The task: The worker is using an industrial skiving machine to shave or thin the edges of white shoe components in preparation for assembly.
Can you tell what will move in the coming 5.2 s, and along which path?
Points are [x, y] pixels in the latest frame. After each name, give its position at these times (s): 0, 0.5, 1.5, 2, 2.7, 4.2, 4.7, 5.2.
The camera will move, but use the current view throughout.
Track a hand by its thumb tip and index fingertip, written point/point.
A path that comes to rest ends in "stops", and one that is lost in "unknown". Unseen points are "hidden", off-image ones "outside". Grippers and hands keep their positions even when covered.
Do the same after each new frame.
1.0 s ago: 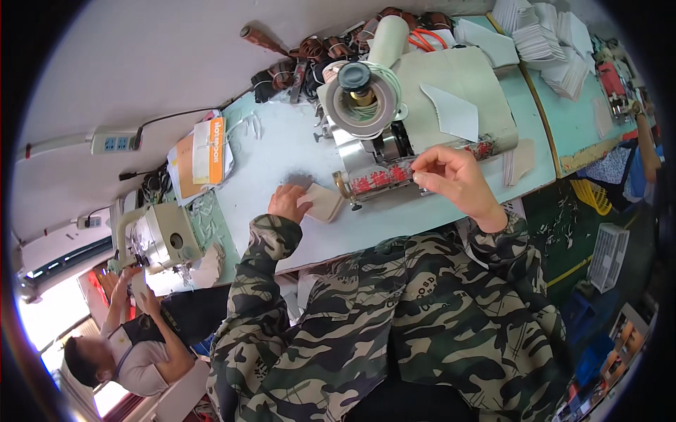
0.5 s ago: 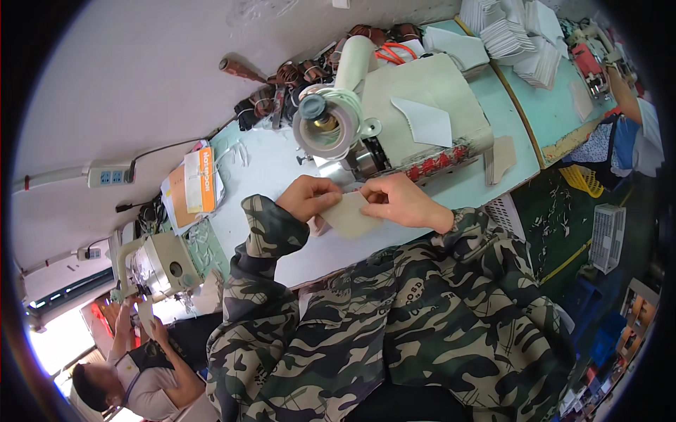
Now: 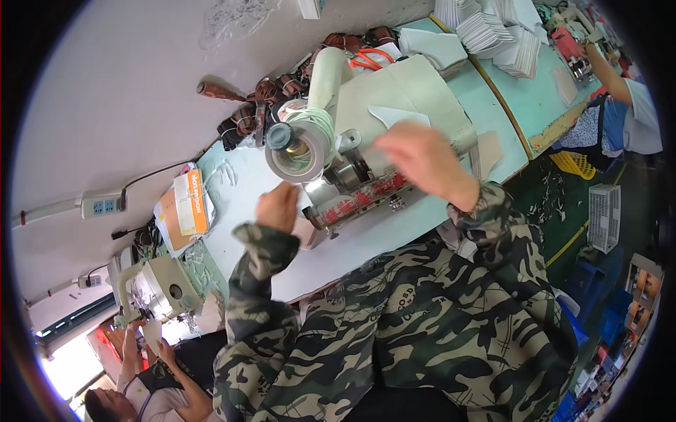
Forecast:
white shoe component: [369, 179] [408, 116] hidden hidden hidden hidden hidden hidden
white shoe component: [304, 231] [311, 241] [411, 119] [411, 119] [411, 119] hidden hidden hidden
white shoe component: hidden hidden [301, 229] [301, 227] [301, 228] [407, 106] [419, 110] [419, 110]
white shoe component: hidden hidden hidden hidden hidden [304, 224] [332, 211] [356, 183]
left hand: [297, 189]/[295, 191] [302, 240]/[302, 246] [288, 239]/[281, 229] [289, 236]/[281, 224] [285, 231]/[281, 222] [291, 221]/[285, 214] [323, 195]/[322, 200] [326, 192]/[323, 189]
right hand: [390, 159]/[381, 144] [380, 181]/[380, 162] [382, 179]/[381, 159] [387, 179]/[381, 160] [384, 179]/[382, 165] [405, 133]/[411, 91] [360, 189]/[357, 165] [368, 178]/[364, 161]

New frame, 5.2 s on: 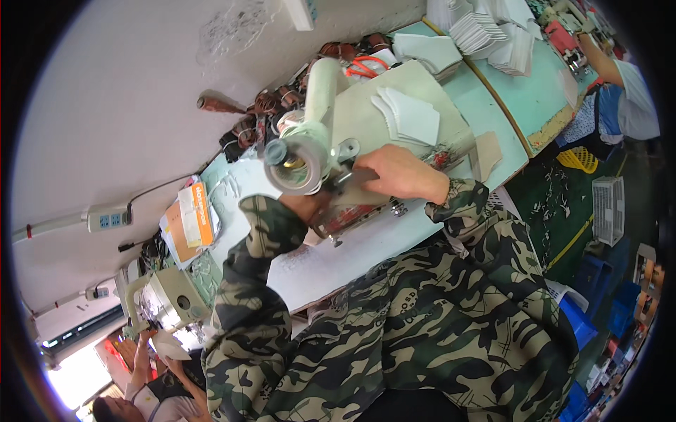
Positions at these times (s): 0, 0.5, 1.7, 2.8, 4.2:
white shoe component: [357, 191] [417, 120] hidden hidden hidden
white shoe component: hidden hidden [306, 225] [408, 119] hidden
left hand: [328, 201]/[325, 198] [292, 230]/[287, 230] [299, 234]/[292, 225] [289, 209]/[279, 202] [286, 229]/[283, 223]
right hand: [369, 186]/[364, 169] [384, 182]/[383, 161] [399, 160]/[399, 140] [406, 159]/[406, 128] [367, 204]/[362, 185]

